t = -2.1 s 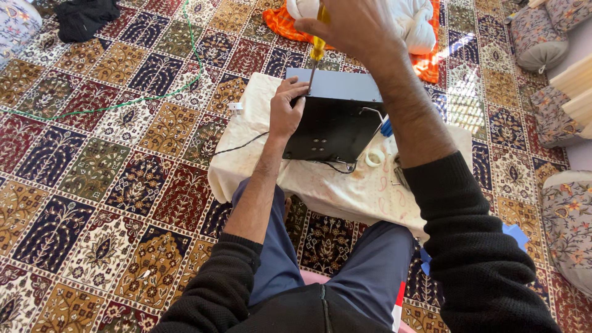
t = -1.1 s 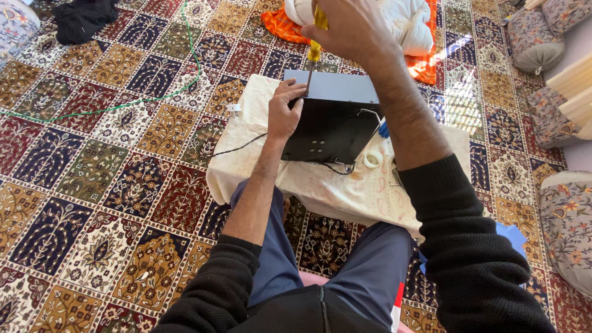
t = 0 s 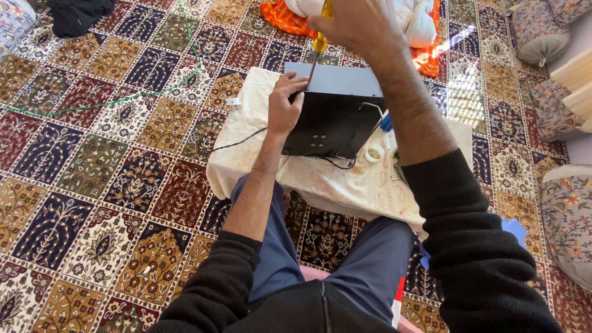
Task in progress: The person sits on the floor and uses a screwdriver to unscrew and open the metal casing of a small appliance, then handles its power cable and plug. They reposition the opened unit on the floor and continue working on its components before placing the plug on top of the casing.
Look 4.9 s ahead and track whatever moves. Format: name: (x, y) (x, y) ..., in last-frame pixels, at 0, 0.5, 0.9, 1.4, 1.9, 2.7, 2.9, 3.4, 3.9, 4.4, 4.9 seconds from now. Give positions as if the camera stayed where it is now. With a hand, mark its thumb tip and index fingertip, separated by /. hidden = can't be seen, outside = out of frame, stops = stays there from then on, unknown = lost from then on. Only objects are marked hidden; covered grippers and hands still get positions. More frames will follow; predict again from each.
grey metal appliance box: (332, 111) (332, 111) (331, 111) (329, 109) (329, 109) (331, 107) (329, 106) (309, 96) (343, 54) (359, 88) (343, 108)
yellow screwdriver handle: (325, 20) (324, 20) (336, 21) (335, 97) (352, 154) (306, 165) (307, 173) (302, 176) (330, 166) (284, 95) (260, 131)
metal screwdriver bit: (312, 70) (311, 70) (313, 68) (338, 50) (372, 117) (308, 103) (301, 115) (283, 119) (325, 137) (282, 54) (266, 89)
left hand: (303, 92)/(309, 79) (303, 90)/(309, 78) (304, 88)/(310, 76) (330, 72)/(339, 70) (359, 138)/(365, 137) (317, 123)/(322, 123) (317, 126)/(314, 129) (303, 133)/(300, 130) (327, 126)/(356, 141) (296, 45)/(308, 55) (278, 83)/(276, 103)
right hand: (314, 21)/(331, 1) (309, 24)/(330, 0) (323, 12)/outside (333, 99)/(346, 101) (365, 146)/(366, 143) (375, 118)/(367, 85) (361, 119)/(363, 87) (331, 114)/(351, 72) (375, 84)/(430, 35) (379, 131)/(431, 85) (309, 130)/(318, 102)

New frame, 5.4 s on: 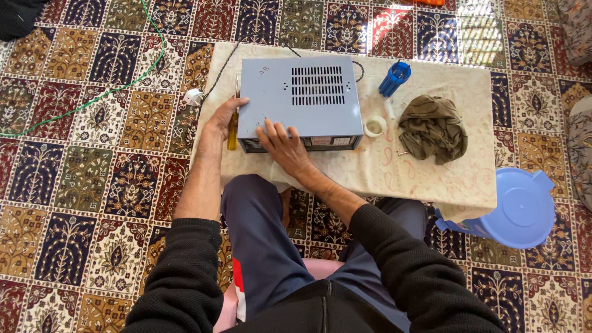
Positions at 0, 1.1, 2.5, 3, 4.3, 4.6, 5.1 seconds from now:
yellow screwdriver handle: (232, 131) (325, 135) (337, 126) (343, 121) (377, 76) (378, 72) (371, 92)
metal screwdriver bit: (237, 91) (342, 101) (357, 92) (371, 92) (434, 64) (420, 64) (398, 74)
left hand: (253, 92)/(257, 90) (342, 101)/(345, 109) (351, 110)/(356, 115) (357, 111)/(363, 112) (395, 75)/(384, 69) (402, 65)/(393, 71) (391, 78)/(391, 80)
right hand: (266, 137)/(252, 118) (343, 70)/(330, 81) (345, 97)/(336, 93) (355, 98)/(350, 92) (429, 44)/(420, 53) (413, 49)/(411, 51) (397, 66)/(398, 62)

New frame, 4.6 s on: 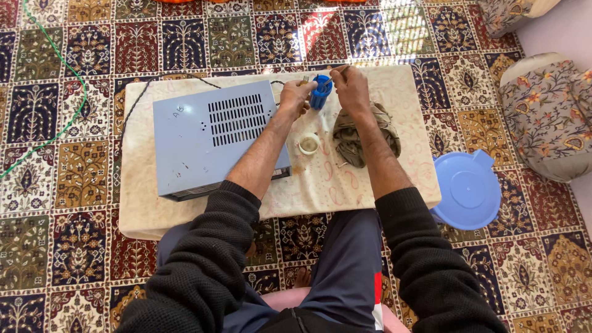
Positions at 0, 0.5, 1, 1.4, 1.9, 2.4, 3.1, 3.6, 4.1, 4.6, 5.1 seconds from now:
yellow screwdriver handle: (303, 86) (302, 106) (308, 98) (303, 102) (290, 116) (290, 121) (291, 118) (290, 118) (290, 118) (292, 118) (298, 115)
metal screwdriver bit: (339, 73) (320, 86) hidden hidden hidden hidden hidden hidden hidden hidden hidden
metal screwdriver bit: (341, 165) (341, 165) (341, 165) (341, 165) (341, 165) (341, 165) (346, 160) (341, 153) (345, 111) (321, 97) hidden
olive green rag: (366, 135) (366, 135) (366, 135) (366, 135) (365, 132) (388, 95) (391, 116) stops
left hand: (323, 75)/(318, 82) (318, 90)/(319, 91) (327, 86)/(325, 90) (316, 98)/(314, 108) (299, 101)/(301, 95) (295, 103)/(298, 97) (295, 102)/(298, 96) (296, 100)/(298, 94) (294, 102)/(298, 96) (296, 102)/(299, 96) (310, 106)/(307, 85)
right hand: (328, 60)/(327, 62) (317, 78)/(318, 74) (316, 82)/(312, 79) (313, 93)/(308, 84) (353, 146)/(357, 123) (399, 90)/(395, 78) (348, 153)/(348, 148) (348, 150)/(345, 144) (349, 102)/(348, 99) (321, 87)/(320, 85) (319, 79)/(320, 77)

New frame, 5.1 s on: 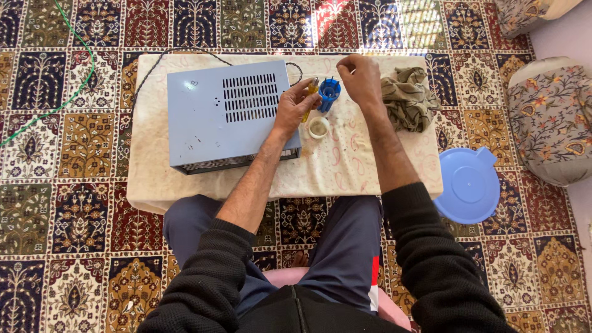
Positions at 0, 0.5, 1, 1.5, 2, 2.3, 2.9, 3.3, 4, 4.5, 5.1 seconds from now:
grey metal appliance box: (229, 115) (229, 115) (229, 115) (229, 115) (229, 115) (229, 115) (229, 115) (229, 115) (229, 115) (229, 118) (247, 105)
yellow screwdriver handle: (309, 98) (348, 79) (328, 90) (329, 90) (329, 90) (329, 90) hidden hidden hidden hidden hidden
translucent white plastic cap: (318, 128) (318, 128) (318, 128) (318, 128) (329, 121) (352, 86) (330, 86) (327, 87) stops
left hand: (323, 90)/(321, 69) (326, 95)/(322, 73) (313, 90)/(318, 76) (310, 88)/(316, 75) (310, 87)/(317, 76) (309, 87)/(316, 77) (310, 87)/(317, 75) (311, 86)/(318, 76) (298, 75)/(304, 64) (238, 128)/(227, 112) (174, 113)/(178, 109)
right hand: (334, 63)/(334, 61) (351, 58)/(354, 54) (323, 80)/(328, 67) (331, 111)/(338, 102) (318, 123)/(336, 101) (336, 79)/(361, 62) (316, 93)/(332, 61) (316, 92)/(333, 63) (307, 80)/(327, 51) (262, 110)/(264, 102) (285, 105)/(306, 89)

